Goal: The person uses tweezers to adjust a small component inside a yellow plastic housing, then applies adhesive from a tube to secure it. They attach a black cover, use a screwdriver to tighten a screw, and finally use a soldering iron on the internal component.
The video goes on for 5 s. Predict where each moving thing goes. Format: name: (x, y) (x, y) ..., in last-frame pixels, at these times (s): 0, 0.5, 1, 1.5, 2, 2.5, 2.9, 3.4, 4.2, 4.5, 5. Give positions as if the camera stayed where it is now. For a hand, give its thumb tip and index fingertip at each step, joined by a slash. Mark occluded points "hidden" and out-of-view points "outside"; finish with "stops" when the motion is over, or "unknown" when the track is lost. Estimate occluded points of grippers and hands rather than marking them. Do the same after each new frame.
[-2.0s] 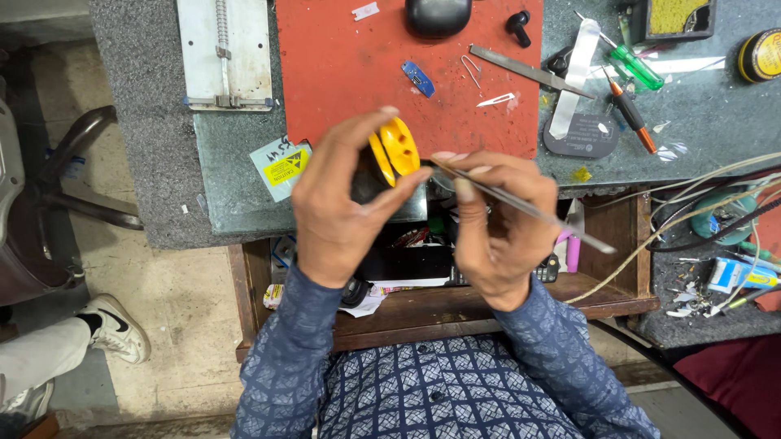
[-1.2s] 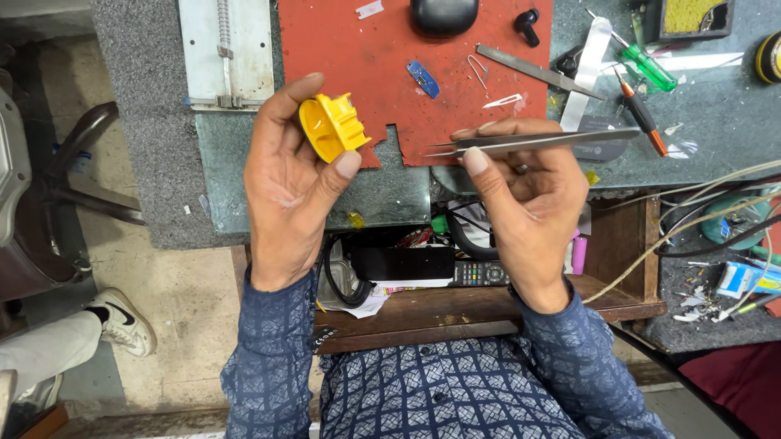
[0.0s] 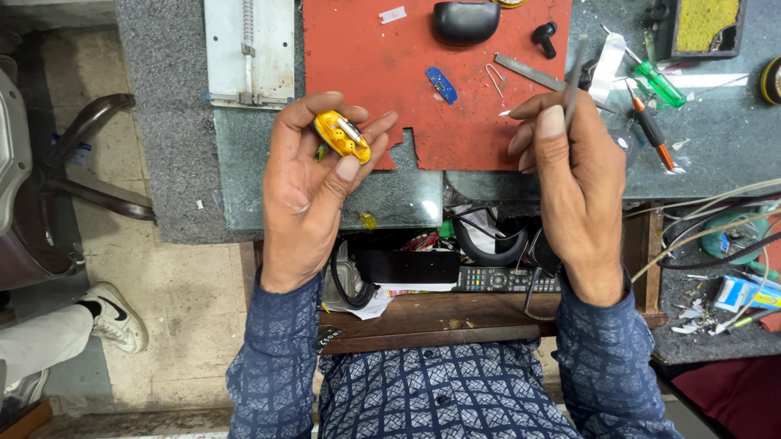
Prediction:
yellow earbud case housing with black lid: (343, 135) (354, 147) (358, 146) (346, 145) (358, 156) (425, 204) (433, 201) (447, 209) (439, 218) (440, 221) (438, 225)
long steel tweezers: (570, 98) (540, 107) (576, 88) (455, 93) (521, 83) (566, 162) (569, 188) (580, 205) (548, 237) (545, 238) (541, 238)
small blue circuit board: (441, 84) (441, 84) (441, 84) (433, 80) (450, 104) (452, 164) (448, 175) (470, 194) (456, 207) stops
left hand: (361, 156)/(337, 100) (375, 163)/(337, 137) (379, 159)/(347, 128) (372, 161)/(341, 94) (382, 173)/(342, 120) (446, 226)/(423, 167) (455, 222)/(436, 164) (426, 225)/(453, 175) (443, 244)/(457, 178) (451, 254)/(457, 179) (446, 259)/(452, 180)
right hand: (549, 108)/(523, 122) (535, 104)/(548, 98) (544, 96)/(535, 94) (425, 98)/(445, 80) (460, 111)/(460, 110) (480, 182)/(485, 176) (485, 196)/(494, 186) (494, 209)/(511, 196) (485, 219)/(496, 206) stops

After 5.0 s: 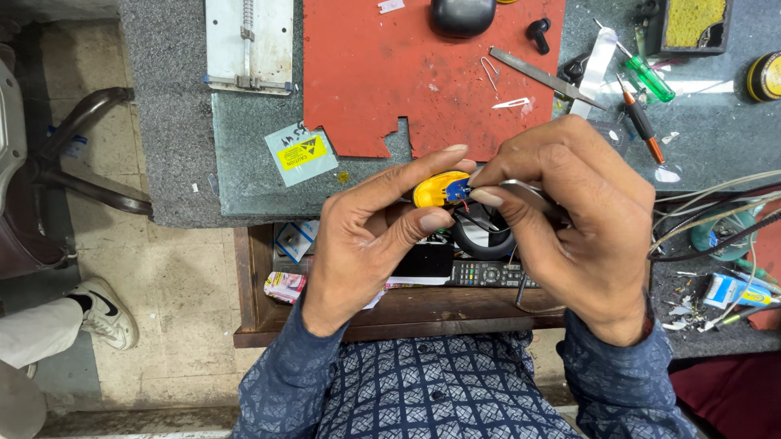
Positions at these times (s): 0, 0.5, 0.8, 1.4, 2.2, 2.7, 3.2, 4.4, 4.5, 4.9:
yellow earbud case housing with black lid: (439, 190) (453, 206) (453, 208) (446, 208) (440, 218) (447, 216) (444, 214) (445, 206) stops
long steel tweezers: (537, 200) (549, 182) (542, 179) (537, 181) (519, 260) (518, 263) (510, 266) (533, 211) stops
small blue circuit board: (458, 190) (482, 194) (482, 194) (476, 194) (456, 226) (457, 228) (454, 227) (448, 187) (449, 186) (456, 189)
left hand: (447, 221)/(454, 149) (478, 247)/(468, 162) (478, 247)/(463, 169) (471, 245)/(454, 169) (448, 241)/(456, 195) (448, 236)/(459, 193) (445, 237)/(455, 192) (430, 208)/(438, 163) (429, 205)/(441, 163) (440, 205)/(448, 163)
right hand: (484, 187)/(493, 174) (492, 186)/(498, 187) (490, 188)/(493, 188) (483, 190)/(487, 188) (467, 231)/(483, 199) (472, 235)/(482, 203) (471, 232)/(478, 199) (484, 192)/(481, 171) (485, 192)/(482, 171) (483, 202)/(483, 169)

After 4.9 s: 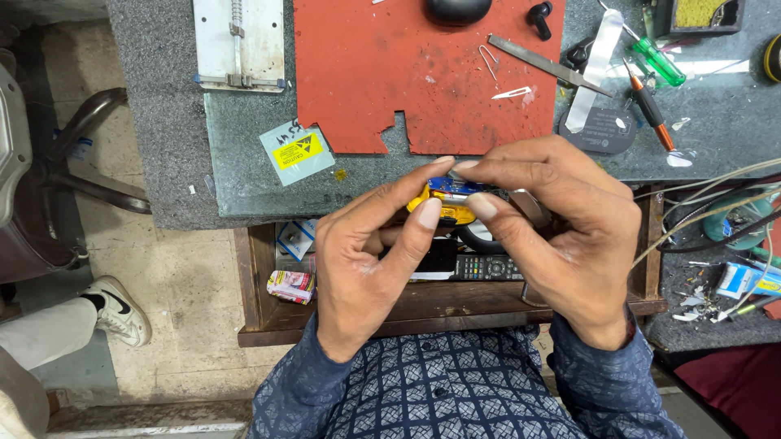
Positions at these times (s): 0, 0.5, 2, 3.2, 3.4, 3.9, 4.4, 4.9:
yellow earbud case housing with black lid: (445, 206) (411, 185) (323, 150) (345, 170) (378, 188) (402, 196) (406, 202) (404, 203)
long steel tweezers: (530, 210) (542, 134) (512, 141) (563, 165) (569, 189) (589, 215) (586, 255) (583, 276)
small blue circuit board: (454, 187) (483, 103) (490, 98) stops
left hand: (434, 207)/(443, 162) (405, 199)/(406, 162) (331, 164)/(312, 138) (340, 180)/(346, 158) (357, 197)/(379, 166) (378, 206)/(405, 155) (398, 217)/(411, 165) (403, 222)/(412, 167)
right hand: (480, 203)/(480, 169) (503, 109)/(504, 103) (464, 124)/(491, 119) (458, 141)/(499, 141) (474, 175)/(508, 162) (489, 194)/(538, 187) (487, 212)/(527, 210) (488, 227)/(515, 224)

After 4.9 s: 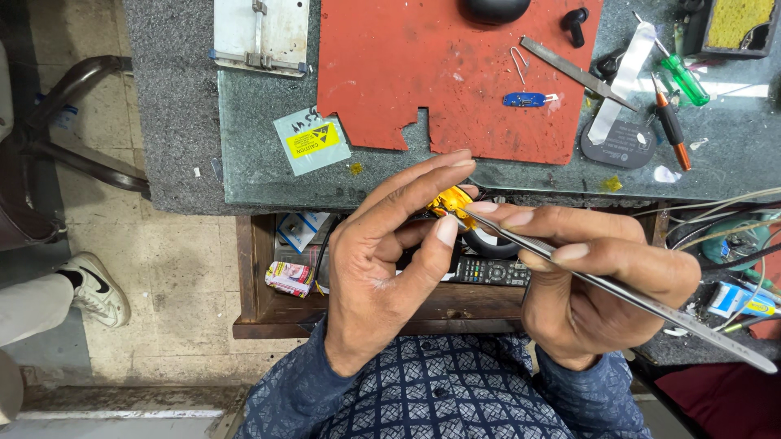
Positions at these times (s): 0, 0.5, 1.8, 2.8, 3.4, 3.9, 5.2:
yellow earbud case housing with black lid: (451, 205) (452, 211) (439, 179) (437, 104) (444, 111) (442, 124) (441, 104)
long steel tweezers: (620, 290) (618, 300) (691, 167) (648, 98) stops
left hand: (448, 225)/(463, 167) (447, 227)/(464, 182) (432, 207)/(437, 137) (454, 118)/(441, 82) (466, 127)/(448, 107) (469, 148)/(447, 130) (457, 120)/(438, 95)
right hand: (542, 237)/(578, 236) (527, 256)/(557, 243) (650, 174)/(676, 171) (706, 380)/(715, 367) (703, 436)/outside (698, 398)/(727, 416) outside

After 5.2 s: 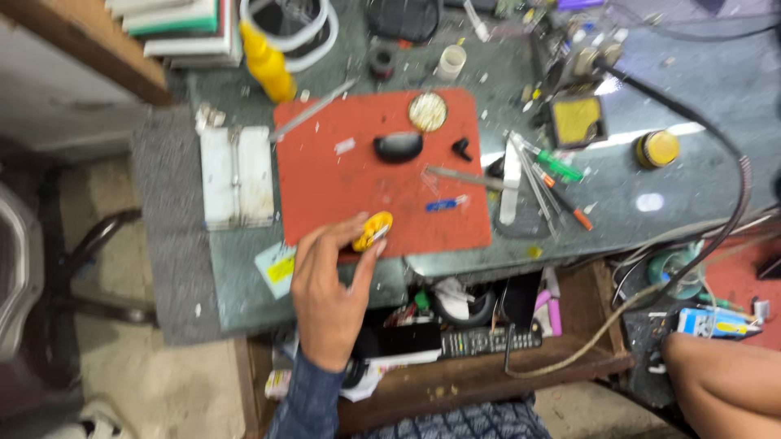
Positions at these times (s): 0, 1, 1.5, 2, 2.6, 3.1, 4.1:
white adhesive tube: hidden (475, 314) (453, 371) (450, 378) (456, 370) (452, 350) (466, 320)
left hand: (376, 247)/(357, 236) (360, 278)/(350, 267) (437, 376)/(433, 351) (433, 373)/(433, 362) (439, 370)/(438, 363) (434, 357)/(432, 354) (421, 336)/(416, 317)
right hand: (581, 39)/(593, 27) (482, 323)/(500, 317) (458, 359)/(463, 354) (460, 384)/(453, 366) (471, 370)/(463, 365) (473, 347)/(461, 340) (475, 330)/(464, 310)

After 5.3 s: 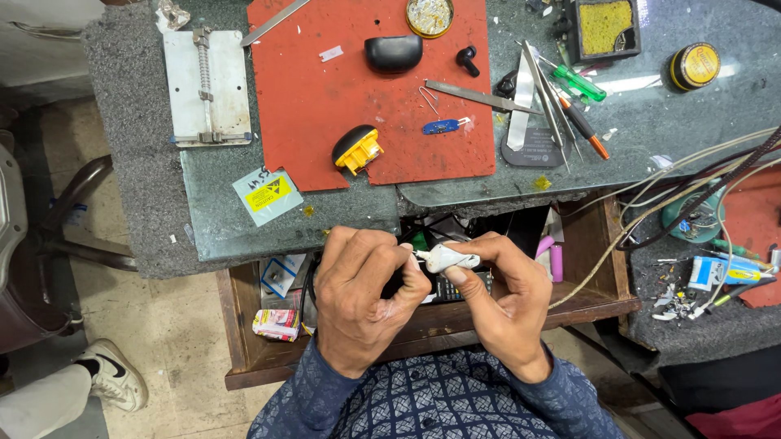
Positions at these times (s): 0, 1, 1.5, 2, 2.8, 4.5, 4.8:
white adhesive tube: (449, 259) (465, 253) (469, 253) (444, 268) (439, 266) (287, 241) (339, 245)
left hand: (407, 257)/(404, 249) (232, 279)/(233, 279) (285, 263)/(266, 247) (467, 274)/(456, 229) (461, 273)/(448, 226) (298, 247)/(283, 217) (352, 251)/(342, 221)
right hand: (449, 267)/(452, 248) (465, 258)/(467, 247) (467, 257)/(470, 248) (450, 271)/(455, 265) (442, 270)/(449, 262) unknown

